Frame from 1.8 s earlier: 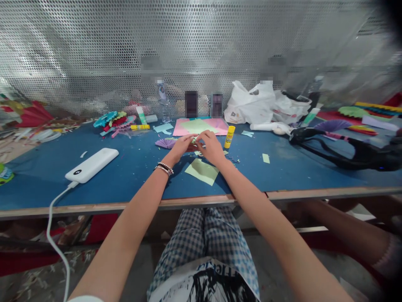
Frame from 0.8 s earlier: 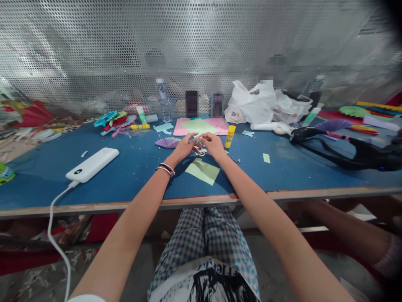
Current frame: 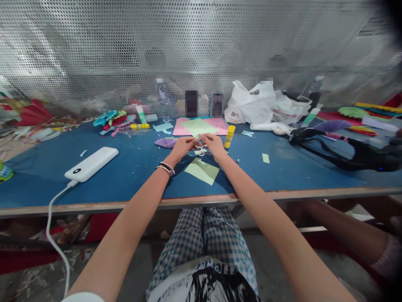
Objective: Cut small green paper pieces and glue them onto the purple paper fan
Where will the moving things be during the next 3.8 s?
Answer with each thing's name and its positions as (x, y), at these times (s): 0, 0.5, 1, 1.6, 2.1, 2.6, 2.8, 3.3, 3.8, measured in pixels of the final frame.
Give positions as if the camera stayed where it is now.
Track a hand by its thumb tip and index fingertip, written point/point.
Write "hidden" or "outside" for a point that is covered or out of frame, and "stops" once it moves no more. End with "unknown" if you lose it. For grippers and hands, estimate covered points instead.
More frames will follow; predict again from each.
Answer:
small green paper piece: (197, 138) (198, 138) (196, 138) (190, 134) (193, 137) (196, 139) stops
left hand: (201, 139)/(202, 143) (200, 139)/(202, 143) (196, 137)/(196, 143) (192, 132)/(192, 139) (193, 136)/(192, 144) (198, 140)/(197, 146) (197, 138)/(197, 146) (199, 137)/(197, 146) (197, 138)/(193, 147)

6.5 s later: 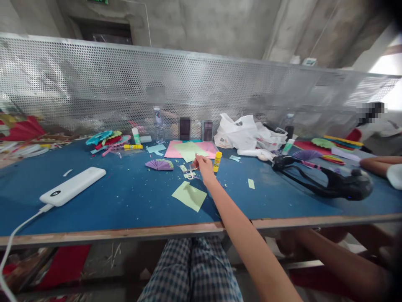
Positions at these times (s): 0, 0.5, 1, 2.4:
small green paper piece: (196, 154) (195, 155) (195, 155) (178, 153)
right hand: (197, 154)/(195, 163) (196, 154)/(194, 163) (196, 155)/(194, 164) (177, 150)/(175, 159)

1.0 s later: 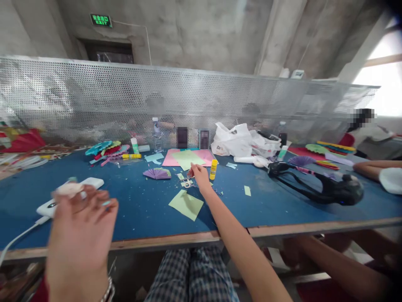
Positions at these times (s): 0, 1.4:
small green paper piece: (192, 164) (175, 162)
right hand: (193, 164)/(190, 173) (174, 159)/(172, 168)

